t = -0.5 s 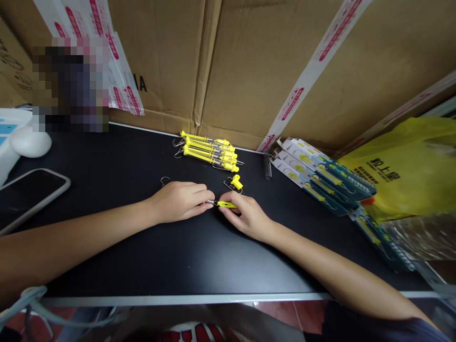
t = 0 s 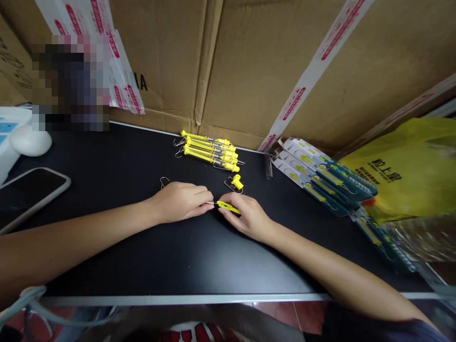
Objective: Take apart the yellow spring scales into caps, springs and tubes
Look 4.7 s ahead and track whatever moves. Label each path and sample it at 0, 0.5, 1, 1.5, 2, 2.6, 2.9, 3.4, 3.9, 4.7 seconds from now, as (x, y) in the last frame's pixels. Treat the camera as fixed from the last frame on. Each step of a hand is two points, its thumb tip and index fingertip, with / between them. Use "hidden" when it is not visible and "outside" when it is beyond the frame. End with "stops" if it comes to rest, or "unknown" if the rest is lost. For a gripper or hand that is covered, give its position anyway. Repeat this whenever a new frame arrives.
yellow scale rod with spring: (191, 196) (192, 197) (191, 196) (191, 197) (190, 191) (190, 191) (192, 191) (198, 193) (214, 186) (204, 190)
flat yellow plastic tab: (227, 206) (227, 207) (222, 206) (222, 209) (242, 176) (232, 174) stops
small metal hook: (164, 181) (165, 180) (162, 181) (163, 180) (161, 176) (160, 176) (161, 176) (165, 176) (190, 182) (229, 191)
small yellow ring cap: hidden hidden hidden hidden hidden hidden (172, 181) (176, 181) (197, 178) (211, 190)
left hand: (212, 206)/(208, 204) (213, 207)/(207, 205) (212, 206)/(211, 205) (213, 208)/(212, 205) (210, 202)/(210, 198) (211, 203)/(212, 198) (210, 204)/(209, 192) (203, 200)/(212, 192) (206, 192)/(213, 180) (200, 193)/(205, 195)
right hand: (221, 210)/(220, 206) (219, 210)/(218, 205) (222, 207)/(221, 218) (223, 209)/(226, 225) (242, 180)/(240, 189) (236, 175)/(227, 168) (236, 181)/(227, 175) (215, 204)/(215, 200) (228, 196)/(227, 195) (227, 199)/(228, 181)

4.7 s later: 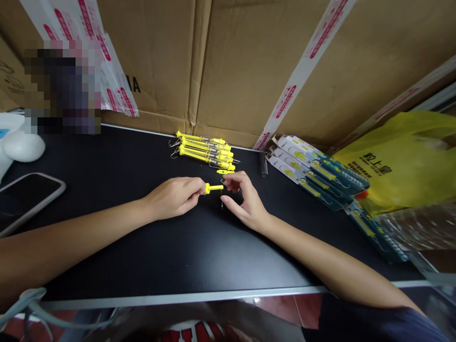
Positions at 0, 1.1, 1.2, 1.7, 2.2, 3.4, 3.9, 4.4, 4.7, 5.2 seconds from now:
yellow scale rod with spring: (199, 190) (195, 198) (194, 197) (193, 201) stops
small metal hook: (224, 190) (217, 200) (217, 201) (217, 205) (217, 197) (218, 201) (220, 202) (213, 204) (214, 197) (216, 198)
small yellow ring cap: (207, 189) hidden hidden (198, 203) hidden hidden hidden hidden hidden hidden
left hand: (196, 193)/(201, 195) (203, 202)/(209, 203) (202, 199)/(205, 201) (204, 206)/(209, 197) (204, 205)/(205, 204) (203, 201)/(205, 200) (207, 208)/(218, 193) (208, 209)/(216, 195) (208, 209)/(215, 200) (209, 208)/(219, 192)
right hand: (222, 197)/(223, 180) (214, 206)/(215, 209) (219, 199)/(220, 203) (224, 194)/(220, 203) (225, 189)/(222, 187) (218, 205)/(219, 214) (223, 197)/(223, 209) (210, 218)/(224, 218) (209, 213)/(217, 218) (213, 211)/(211, 219)

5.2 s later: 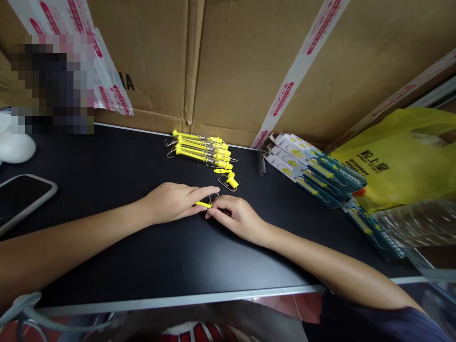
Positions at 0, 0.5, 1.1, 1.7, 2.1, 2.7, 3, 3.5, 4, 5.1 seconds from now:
right hand: (210, 211)/(208, 219) (207, 215)/(211, 220) (207, 213)/(214, 222) (208, 209)/(219, 221) (205, 211)/(217, 218) (209, 210)/(207, 220) stops

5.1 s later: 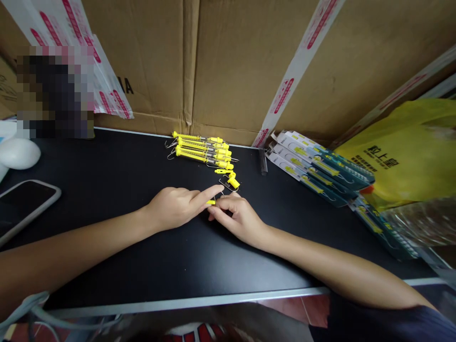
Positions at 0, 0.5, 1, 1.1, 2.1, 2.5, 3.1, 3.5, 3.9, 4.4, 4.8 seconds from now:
yellow scale rod with spring: (194, 203) (193, 203) (193, 202) (194, 201) (192, 191) (195, 193) (199, 191) (205, 183) (210, 195) (210, 195) (195, 166)
small metal hook: (219, 197) (218, 196) (221, 196) (222, 195) (220, 179) stops
small yellow ring cap: hidden hidden hidden hidden hidden hidden (197, 192) (200, 182) (211, 195) (214, 197) (232, 177)
left hand: (205, 202)/(219, 187) (206, 203)/(217, 187) (206, 204)/(218, 189) (205, 204)/(218, 189) (201, 193)/(204, 191) (204, 196)/(211, 192) (202, 198)/(212, 182) (194, 184)/(196, 181) (204, 196)/(204, 194) (203, 196)/(203, 195) (187, 168)/(190, 169)
right hand: (209, 209)/(211, 222) (209, 209)/(212, 223) (208, 209)/(209, 226) (209, 208)/(209, 224) (218, 187)/(229, 192) (217, 183)/(228, 188) (214, 195)/(217, 195) (220, 189)/(221, 191) (213, 201)/(214, 191) (212, 202)/(215, 194) (230, 181)/(234, 176)

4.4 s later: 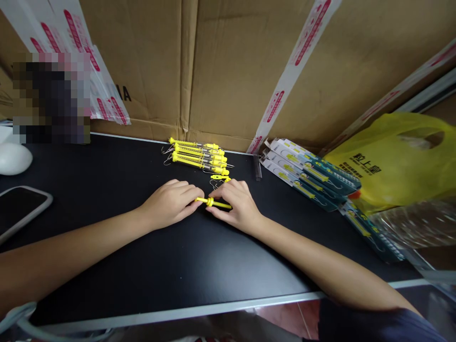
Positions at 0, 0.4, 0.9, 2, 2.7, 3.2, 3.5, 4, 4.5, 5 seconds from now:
yellow scale rod with spring: (207, 201) (191, 172) (199, 176) (258, 164) (259, 167) stops
small yellow ring cap: (210, 202) (227, 183) (215, 182) stops
yellow spring scale with clear tube: (201, 164) (201, 164) (201, 164) (201, 164) (201, 164) (201, 164) (201, 166) (195, 174) (183, 194) (183, 196)
left hand: (199, 202)/(199, 201) (184, 174)/(186, 175) (190, 180)/(191, 180) (195, 195)/(206, 179) (196, 196)/(204, 189) (196, 196)/(204, 191) (196, 197)/(204, 190) (194, 192)/(205, 171) (196, 201)/(207, 191) (200, 203)/(209, 189)
right hand: (209, 207)/(212, 199) (226, 187)/(230, 182) (215, 185)/(216, 179) (260, 165)/(264, 170) (241, 170)/(244, 171) (229, 174)/(226, 173) (228, 173)/(227, 172) (223, 190)/(220, 187) (215, 204)/(218, 203) (215, 203)/(218, 204)

